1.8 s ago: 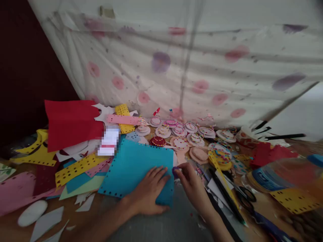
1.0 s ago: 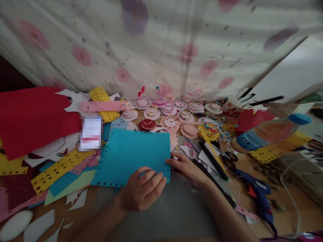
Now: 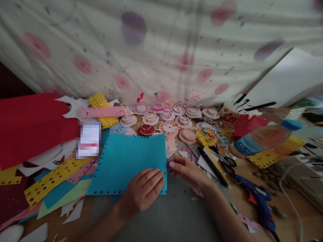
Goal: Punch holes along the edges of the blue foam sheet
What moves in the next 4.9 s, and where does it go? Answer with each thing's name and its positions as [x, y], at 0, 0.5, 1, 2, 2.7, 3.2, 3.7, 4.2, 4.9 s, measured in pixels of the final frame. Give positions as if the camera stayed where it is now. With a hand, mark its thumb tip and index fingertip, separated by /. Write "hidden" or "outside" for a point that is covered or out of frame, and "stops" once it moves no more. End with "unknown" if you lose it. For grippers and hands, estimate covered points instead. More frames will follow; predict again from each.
small purple hole punch: [170, 165] [169, 164] [170, 166] [171, 166] [167, 168] [166, 168] [166, 167] [166, 167] [165, 169]
left hand: [159, 186]/[166, 179] [159, 185]/[166, 178] [159, 186]/[166, 178] [162, 187]/[167, 180] [163, 190]/[168, 183] [161, 186]/[166, 180] [161, 187]/[167, 180] [161, 186]/[167, 179] [103, 132]/[81, 129]
right hand: [169, 162]/[167, 164] [169, 161]/[167, 165] [169, 160]/[169, 166] [168, 161]/[171, 167] [164, 160]/[165, 168] [165, 163]/[167, 169] [165, 163]/[169, 169] [164, 162]/[168, 170] [163, 165]/[166, 169]

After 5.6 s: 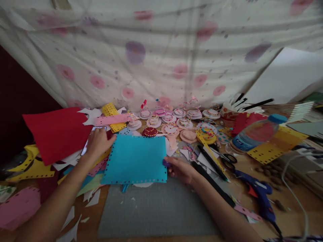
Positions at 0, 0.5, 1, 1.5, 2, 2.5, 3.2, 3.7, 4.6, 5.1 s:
small purple hole punch: [166, 163] [164, 165] [164, 167] [165, 168] [165, 163] [164, 164] [166, 165] [167, 160] [169, 158] [170, 156]
left hand: [120, 135]/[112, 131] [167, 183]/[163, 154] [166, 179]/[164, 156] [167, 180]/[165, 156] [166, 183]/[165, 158] unknown
right hand: [164, 158]/[167, 163] [162, 161]/[168, 167] [161, 162]/[167, 168] [160, 165]/[164, 169] [162, 158]/[168, 165] [162, 160]/[169, 165] [162, 162]/[165, 166] [165, 155]/[170, 161] [168, 154]/[171, 159] [168, 151]/[173, 158]

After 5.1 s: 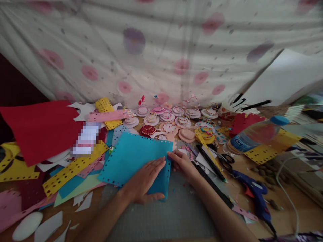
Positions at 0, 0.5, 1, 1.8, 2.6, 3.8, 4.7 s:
blue foam sheet: [137, 164] [138, 165] [138, 166] [146, 172] [126, 172] [120, 162] [132, 153]
small purple hole punch: [169, 157] [170, 157] [170, 159] [182, 172] [180, 185] [173, 190] [158, 169]
left hand: [165, 200]/[167, 163] [135, 151]/[149, 152] [136, 148]/[130, 162] [147, 199]/[129, 239] [121, 195]/[117, 193] [118, 188]/[116, 189] [151, 165]/[151, 180]
right hand: [167, 152]/[171, 158] [167, 151]/[172, 159] [168, 155]/[172, 158] [176, 165]/[182, 169] [174, 176]/[176, 181] [165, 180]/[165, 186] [160, 168]/[155, 170]

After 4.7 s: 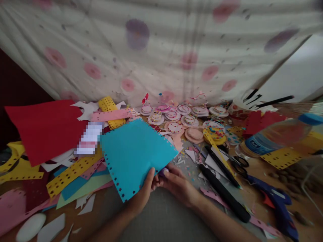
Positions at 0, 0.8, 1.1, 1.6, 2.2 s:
blue foam sheet: [135, 155] [137, 157] [136, 157] [137, 157] [137, 161]
left hand: [155, 168]/[155, 184] [156, 168]/[153, 188] [156, 169]/[153, 189] [156, 171]/[154, 188] [160, 177]/[155, 192]

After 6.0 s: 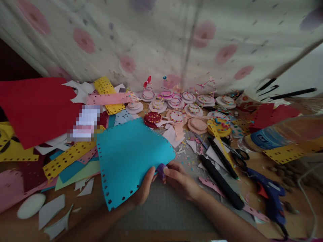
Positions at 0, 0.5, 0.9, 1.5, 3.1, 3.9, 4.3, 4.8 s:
left hand: [157, 165]/[160, 166] [157, 167]/[155, 181] [155, 166]/[156, 183] [158, 167]/[160, 190] [170, 189]/[170, 173] [157, 172]/[156, 189] [152, 164]/[159, 189] [152, 164]/[159, 189]
right hand: [164, 170]/[161, 172] [164, 168]/[161, 169] [164, 166]/[161, 166] [163, 170]/[162, 172] [160, 177]/[156, 176] [159, 177]/[158, 175] [164, 167]/[161, 162] [167, 165]/[168, 170]

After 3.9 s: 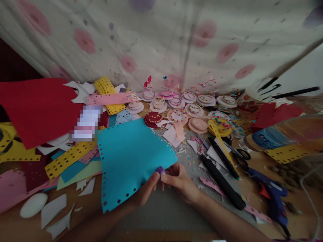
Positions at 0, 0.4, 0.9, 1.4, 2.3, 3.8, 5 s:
small purple hole punch: [160, 173] [164, 168] [166, 167] [166, 167] [178, 156] [166, 166] [166, 165]
left hand: [158, 172]/[157, 189] [153, 164]/[160, 189] [153, 163]/[160, 189] [153, 164]/[159, 189] [145, 162]/[156, 185] [154, 162]/[156, 185] [157, 163]/[156, 187]
right hand: [160, 177]/[159, 175] [165, 167]/[162, 162] [168, 165]/[169, 170] [168, 167]/[169, 171] [180, 149]/[173, 155] [168, 168]/[164, 161] [169, 166]/[164, 159]

